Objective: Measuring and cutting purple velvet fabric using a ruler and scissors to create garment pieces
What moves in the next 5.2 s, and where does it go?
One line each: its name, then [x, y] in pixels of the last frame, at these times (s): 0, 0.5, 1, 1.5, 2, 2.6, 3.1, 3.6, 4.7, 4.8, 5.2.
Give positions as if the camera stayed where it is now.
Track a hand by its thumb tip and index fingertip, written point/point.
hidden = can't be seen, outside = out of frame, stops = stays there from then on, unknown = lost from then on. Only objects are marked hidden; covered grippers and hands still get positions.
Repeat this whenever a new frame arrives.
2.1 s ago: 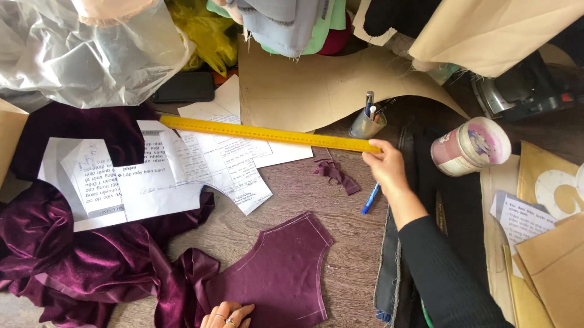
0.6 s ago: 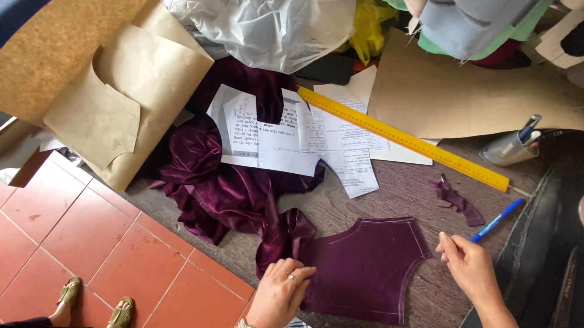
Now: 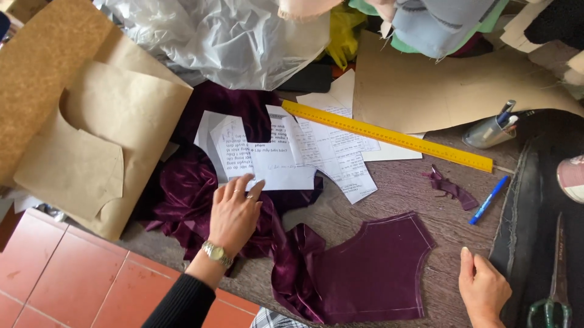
printed white paper pattern: [255, 153] [264, 132] [250, 143] stops
chalk-marked purple velvet fabric: [283, 239] [283, 239] [283, 239] [283, 239] [283, 239] [283, 239] [283, 239] [283, 239] [260, 243] [252, 239] [231, 229]
left hand: [259, 203]/[262, 184] [256, 142]/[263, 140] [270, 190]/[281, 165] [264, 213]/[261, 209] [249, 177]/[257, 168] [322, 285]/[330, 265] [352, 321]/[358, 306] outside/[405, 313] [308, 287]/[315, 259] [298, 280]/[296, 249] [225, 246]/[228, 244]
right hand: [466, 253]/[473, 274] [463, 250]/[469, 272] [458, 250]/[466, 270] [460, 249]/[467, 272] [460, 249]/[467, 272] [461, 248]/[466, 271] [461, 249]/[468, 272] [446, 234]/[454, 238] [364, 229]/[367, 225] [327, 227]/[325, 222] [282, 196]/[287, 190]

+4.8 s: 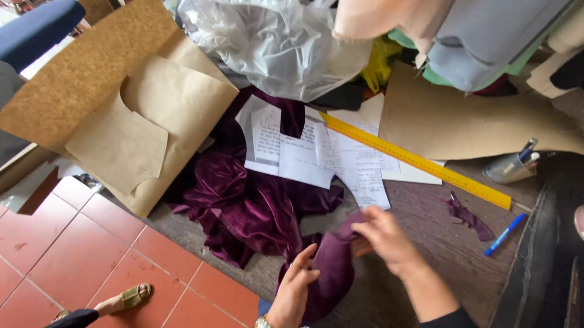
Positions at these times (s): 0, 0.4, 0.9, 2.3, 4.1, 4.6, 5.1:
printed white paper pattern: [285, 148] [285, 148] [287, 137] [363, 152] stops
chalk-marked purple velvet fabric: [278, 228] [258, 216] [245, 198] [220, 201] hidden hidden [168, 193]
left hand: [317, 273]/[317, 245] [254, 229]/[255, 228] [190, 196]/[194, 188] [133, 194]/[143, 178] unknown
right hand: [352, 225]/[350, 221] [314, 190]/[318, 186] [333, 173]/[329, 144] [331, 206]/[325, 157] [182, 248]/[177, 189] [195, 218]/[177, 175] [251, 150]/[235, 124]

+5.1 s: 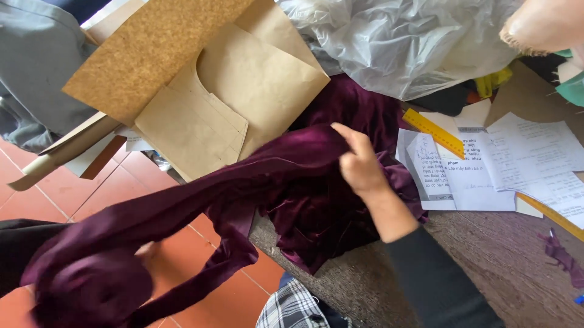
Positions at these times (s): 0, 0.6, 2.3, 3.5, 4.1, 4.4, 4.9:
chalk-marked purple velvet fabric: [246, 196] [304, 204] [323, 194] [310, 187] [308, 161] [313, 151] [380, 190]
purple velvet fabric piece: [356, 109] [356, 109] [356, 109] [342, 109] [494, 185] [558, 265] [429, 268]
right hand: [343, 162]/[327, 128] [362, 224]/[356, 197] [370, 251]/[364, 239] [359, 112]/[353, 96] [443, 173]/[439, 164] [451, 244]/[447, 231] outside/[465, 320]

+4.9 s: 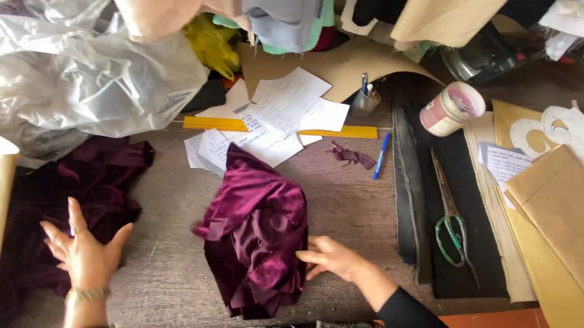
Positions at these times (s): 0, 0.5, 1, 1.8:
purple velvet fabric piece: [255, 232] [261, 233] [257, 227] [242, 219]
left hand: [131, 230]/[71, 202] [199, 267]/[189, 250] [232, 254]/[222, 242] [179, 255]/[171, 243]
right hand: [298, 255]/[295, 253] [337, 232]/[336, 244] [288, 218]/[287, 199] [364, 169]/[359, 169]

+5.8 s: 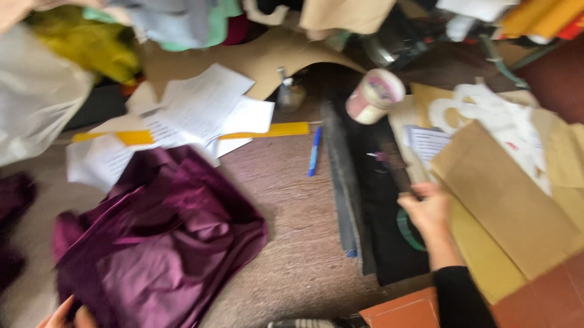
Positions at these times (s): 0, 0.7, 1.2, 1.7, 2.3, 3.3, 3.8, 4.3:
purple velvet fabric piece: [160, 241] [165, 249] [166, 251] [164, 249] [163, 252] [164, 252] [169, 253] [157, 259]
green-handled scissors: [404, 191] [339, 229] stops
left hand: [82, 308]/[73, 295] [73, 317]/[64, 306] [77, 316]/[70, 307] [74, 315]/[68, 306] [73, 317]/[67, 308] [72, 318]/[66, 309] [64, 320]/[32, 319] [102, 298]/[88, 289]
right hand: [403, 197]/[412, 190] [371, 172]/[372, 171] [243, 200]/[248, 207] stops

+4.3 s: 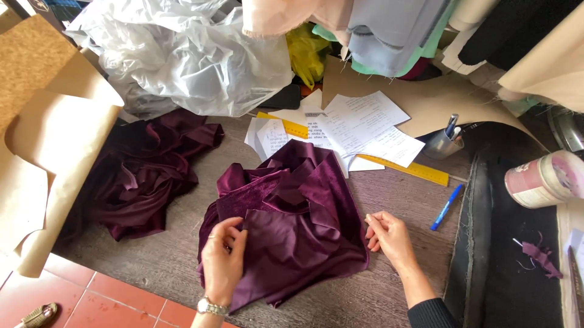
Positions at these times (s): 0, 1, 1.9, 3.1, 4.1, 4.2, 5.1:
purple velvet fabric piece: [285, 226] [254, 232] [262, 232] [298, 222] [325, 220] [327, 220] [293, 232]
left hand: [244, 233]/[240, 221] [248, 230]/[253, 215] [327, 307]/[333, 277] [264, 264]/[280, 236] [372, 226]/[388, 211] [370, 216]/[380, 207] [223, 208]/[222, 205]
right hand: [368, 217]/[366, 225] [281, 246]/[282, 240] [268, 231]/[265, 199] [357, 246]/[338, 240] [418, 256]/[427, 237] [416, 253]/[427, 235] [413, 225]/[413, 229]

